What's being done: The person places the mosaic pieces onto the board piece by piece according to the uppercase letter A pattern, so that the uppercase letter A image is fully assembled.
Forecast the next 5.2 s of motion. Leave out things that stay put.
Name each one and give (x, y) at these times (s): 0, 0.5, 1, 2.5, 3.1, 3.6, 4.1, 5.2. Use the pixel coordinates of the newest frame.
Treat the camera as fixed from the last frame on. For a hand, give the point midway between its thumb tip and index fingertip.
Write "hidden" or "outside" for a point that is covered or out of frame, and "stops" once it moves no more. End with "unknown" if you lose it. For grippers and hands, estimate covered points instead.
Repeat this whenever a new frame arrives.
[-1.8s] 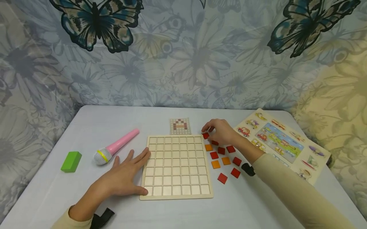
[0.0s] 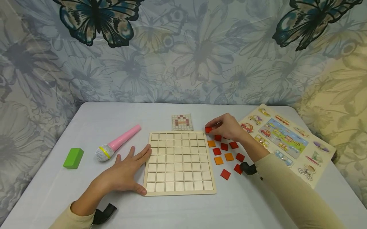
red square mosaic tile: (208, 130) (201, 132) (193, 133) (178, 136) stops
right hand: (213, 130) (205, 133) (198, 134) (184, 138) (182, 138) (182, 138) (183, 137) (206, 131)

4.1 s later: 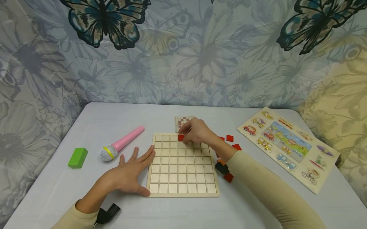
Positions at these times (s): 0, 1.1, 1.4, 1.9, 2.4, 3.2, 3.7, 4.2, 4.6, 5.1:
right hand: (186, 138) (209, 133) (219, 130) (230, 129) (236, 135) (236, 138) (236, 138) (236, 138) (236, 138) (232, 136)

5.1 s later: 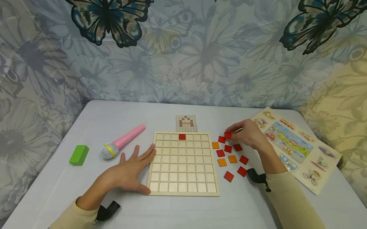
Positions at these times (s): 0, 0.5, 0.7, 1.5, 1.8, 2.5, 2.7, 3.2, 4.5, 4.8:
red square mosaic tile: (228, 135) (218, 136) (213, 138) (196, 141) (193, 143) stops
right hand: (233, 136) (223, 138) (218, 138) (202, 143) (199, 144) (196, 145) (196, 145) (196, 145) (215, 135) (221, 134)

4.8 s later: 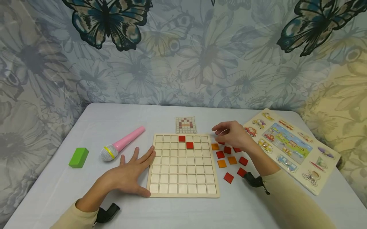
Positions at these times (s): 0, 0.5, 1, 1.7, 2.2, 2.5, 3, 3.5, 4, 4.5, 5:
red square mosaic tile: hidden (221, 141) (221, 141) (221, 141) (221, 140) (221, 140) (219, 139) (213, 138) (204, 138) (194, 138) (185, 141)
right hand: (220, 135) (226, 139) (226, 142) (226, 141) (226, 141) (226, 140) (224, 140) (218, 139) (209, 140) (198, 140) (190, 144)

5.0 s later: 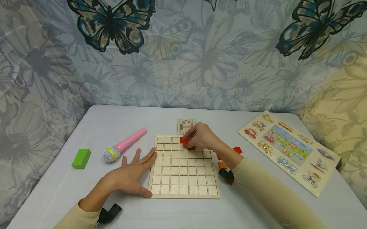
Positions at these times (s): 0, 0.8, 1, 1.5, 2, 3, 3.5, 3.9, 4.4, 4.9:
red square mosaic tile: (186, 142) (176, 145) stops
right hand: (191, 145) (181, 147) (181, 147) (180, 148) (179, 148) (194, 143) (205, 144) (215, 144) (228, 145) (239, 148)

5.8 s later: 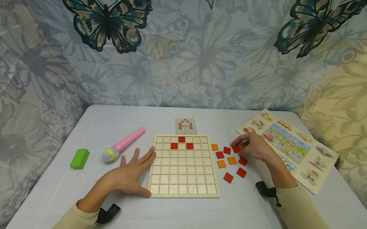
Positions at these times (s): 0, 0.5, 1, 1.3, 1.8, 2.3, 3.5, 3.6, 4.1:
red square mosaic tile: (236, 149) (236, 149) (236, 148) (234, 147) (228, 146) (219, 146) (202, 152) (201, 152) (198, 153)
right hand: (240, 150) (241, 150) (240, 149) (238, 148) (232, 147) (223, 147) (207, 153) (206, 154) (204, 155)

